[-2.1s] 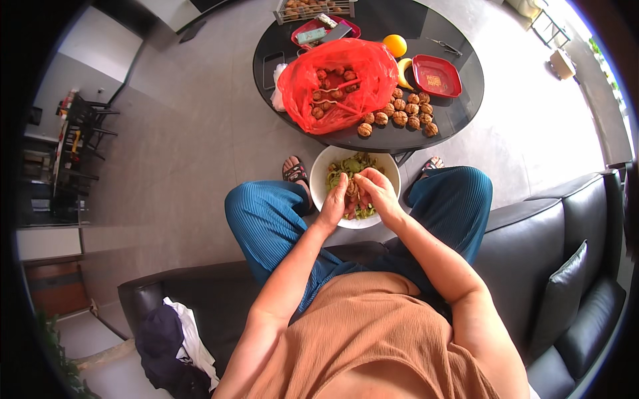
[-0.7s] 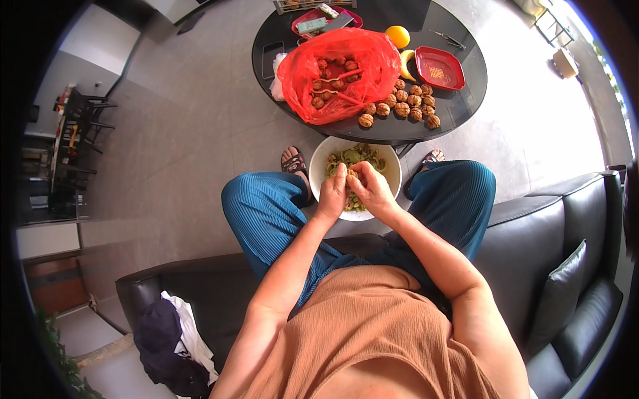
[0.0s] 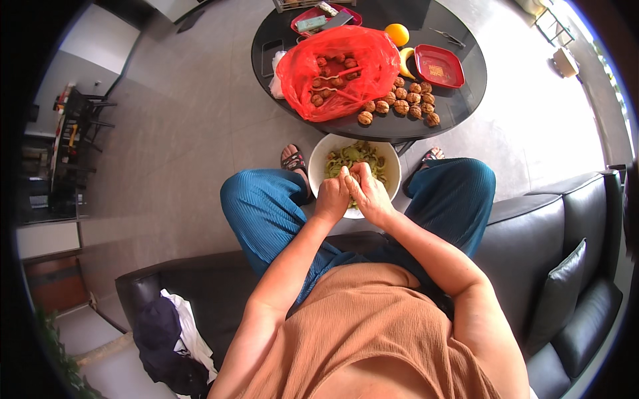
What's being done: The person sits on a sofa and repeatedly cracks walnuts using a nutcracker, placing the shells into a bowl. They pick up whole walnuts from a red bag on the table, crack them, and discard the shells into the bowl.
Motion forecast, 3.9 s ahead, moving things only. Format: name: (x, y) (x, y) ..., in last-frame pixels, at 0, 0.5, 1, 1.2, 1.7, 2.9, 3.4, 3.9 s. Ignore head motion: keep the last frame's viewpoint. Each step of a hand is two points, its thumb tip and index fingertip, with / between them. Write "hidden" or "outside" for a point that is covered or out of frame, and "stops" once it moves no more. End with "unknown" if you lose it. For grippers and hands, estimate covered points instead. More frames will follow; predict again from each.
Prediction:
brown walnut: (348, 174) (351, 173) (348, 172) (345, 172) (348, 176) (337, 182) (336, 184) (340, 188)
left hand: (347, 170)/(352, 184) (347, 169)/(353, 186) (343, 166)/(352, 181) (334, 160)/(348, 178) (340, 164)/(351, 175) (321, 157)/(340, 182) (322, 158)/(336, 186) (331, 163)/(340, 180)

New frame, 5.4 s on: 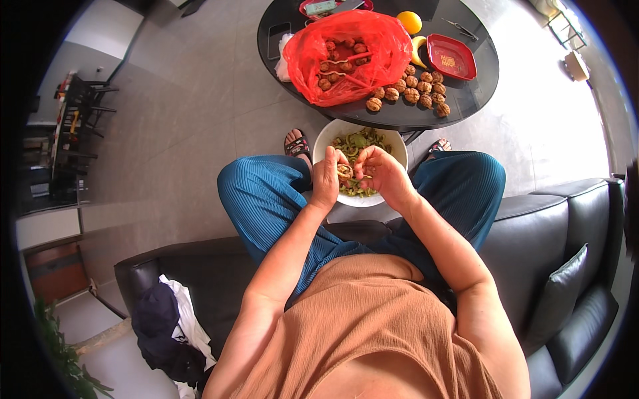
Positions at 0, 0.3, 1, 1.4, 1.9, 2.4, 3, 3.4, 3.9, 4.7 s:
brown walnut: (344, 172) (343, 170) (356, 161) (355, 161) (355, 161) (356, 161) (356, 161) (355, 161) (354, 158) (346, 166)
left hand: (326, 148)/(346, 169) (331, 149)/(344, 173) (349, 151)/(360, 155) (348, 151)/(361, 156) (347, 151)/(361, 155) (351, 153)/(364, 155) (349, 151)/(360, 153) (344, 151)/(356, 152) (340, 146)/(352, 146) (341, 150)/(350, 153)
right hand: (367, 158)/(362, 158) (347, 173)/(352, 169) (358, 159)/(360, 161) (359, 160)/(363, 163) (362, 158)/(364, 162) (361, 155)/(363, 164) (360, 163)/(365, 166) (360, 166)/(364, 166) (361, 161)/(365, 162) (379, 151)/(375, 161)

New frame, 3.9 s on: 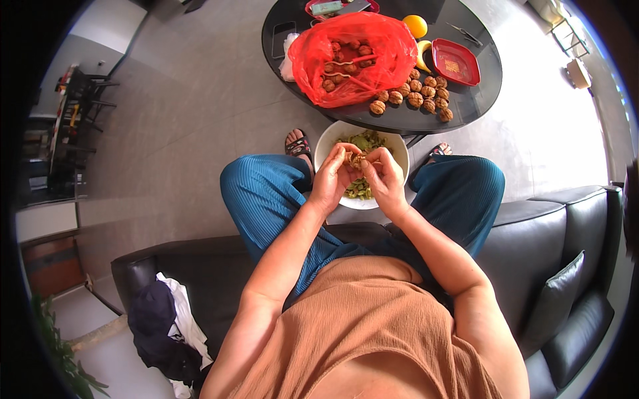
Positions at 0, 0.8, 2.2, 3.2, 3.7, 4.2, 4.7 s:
walnut kernel pieces: hidden hidden hidden (373, 168) (403, 156) (466, 90) (440, 51)
left hand: (343, 149)/(354, 148) (344, 152)/(353, 156) (348, 154)/(361, 157) (339, 150)/(360, 156) (356, 163)/(357, 163) (366, 184)/(367, 180) (366, 188)/(360, 187)
right hand: (363, 164)/(367, 165) (382, 155)/(377, 164) (358, 175)/(358, 164) (379, 155)/(378, 162) (424, 130)/(390, 131) (480, 73)/(459, 74) (428, 69)/(422, 72)

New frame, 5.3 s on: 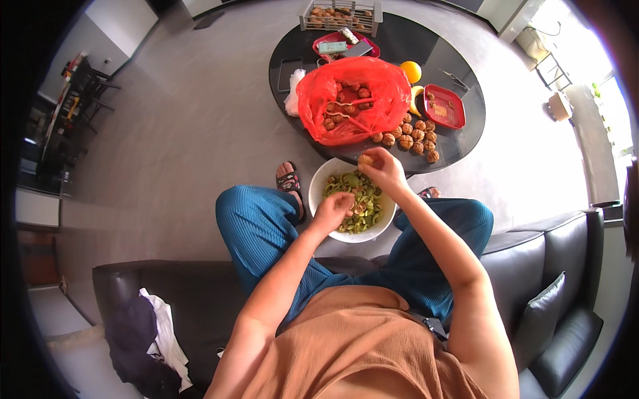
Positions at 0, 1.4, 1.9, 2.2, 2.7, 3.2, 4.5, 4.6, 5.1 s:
brown walnut: (365, 160) (354, 193) (356, 195) (353, 196) (349, 197) (347, 196) (348, 192) (348, 190) (355, 193)
left hand: (353, 198)/(355, 198) (349, 190)/(357, 183) (350, 187)/(357, 184) (347, 186)/(357, 186) (339, 186)/(353, 191) (332, 182)/(349, 188) (341, 183)/(350, 185) (340, 182)/(350, 183) (349, 188)/(357, 181)
right hand: (361, 169)/(366, 156) (357, 201)/(357, 191) (354, 199)/(356, 191) (352, 201)/(353, 190) (351, 200)/(352, 193) (355, 199)/(354, 192) (367, 195)/(366, 192) (367, 195)/(366, 192) (366, 187)/(361, 191)

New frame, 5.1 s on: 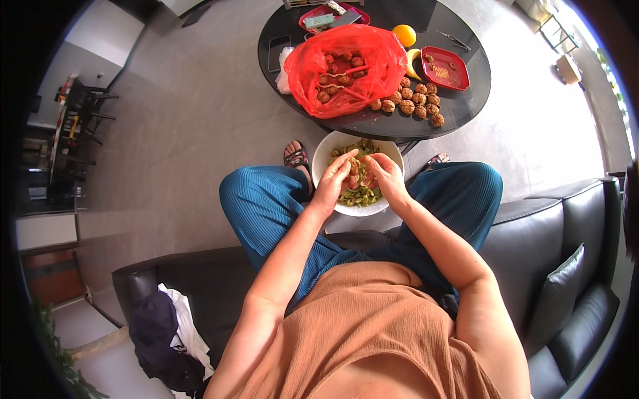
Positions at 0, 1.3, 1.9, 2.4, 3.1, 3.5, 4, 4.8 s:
left hand: (348, 161)/(358, 153) (343, 162)/(353, 160) (336, 155)/(350, 152) (350, 162)/(356, 157) (343, 164)/(352, 156) (340, 164)/(348, 156) (332, 155)/(336, 151) (337, 158)/(342, 153)
right hand: (367, 158)/(363, 162) (364, 164)/(355, 166) (370, 159)/(362, 153) (357, 168)/(360, 159) (364, 161)/(360, 157) (369, 158)/(361, 155) stops

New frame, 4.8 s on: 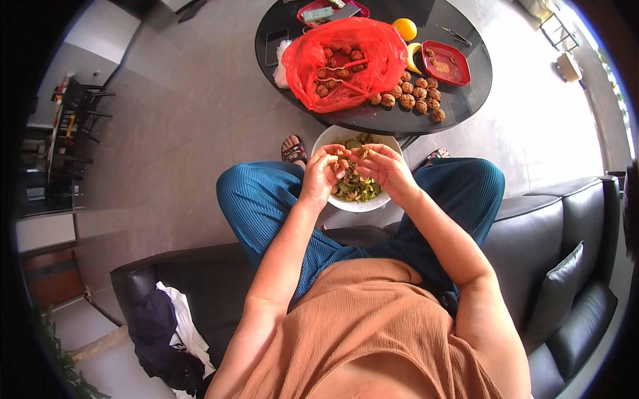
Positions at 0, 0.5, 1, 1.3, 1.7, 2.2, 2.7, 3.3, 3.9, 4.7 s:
brown walnut: (361, 154) (357, 157) (357, 159) (358, 163) (357, 163) (360, 160) (358, 160) (356, 164) (356, 166) (361, 171)
left hand: (337, 152)/(342, 148) (354, 159)/(353, 157) (350, 158)/(350, 157) (353, 162)/(350, 160) (348, 159)/(346, 157) (340, 155)/(339, 154) (355, 163)/(352, 157) (345, 161)/(352, 163) (345, 162)/(354, 162) (326, 141)/(356, 138)
right hand: (373, 149)/(365, 148) (364, 156)/(360, 155) (365, 157)/(360, 157) (365, 158)/(362, 160) (365, 160)/(360, 161) (370, 157)/(361, 155) (369, 157)/(358, 155) (358, 163)/(357, 155) (352, 169)/(362, 161) (374, 151)/(355, 157)

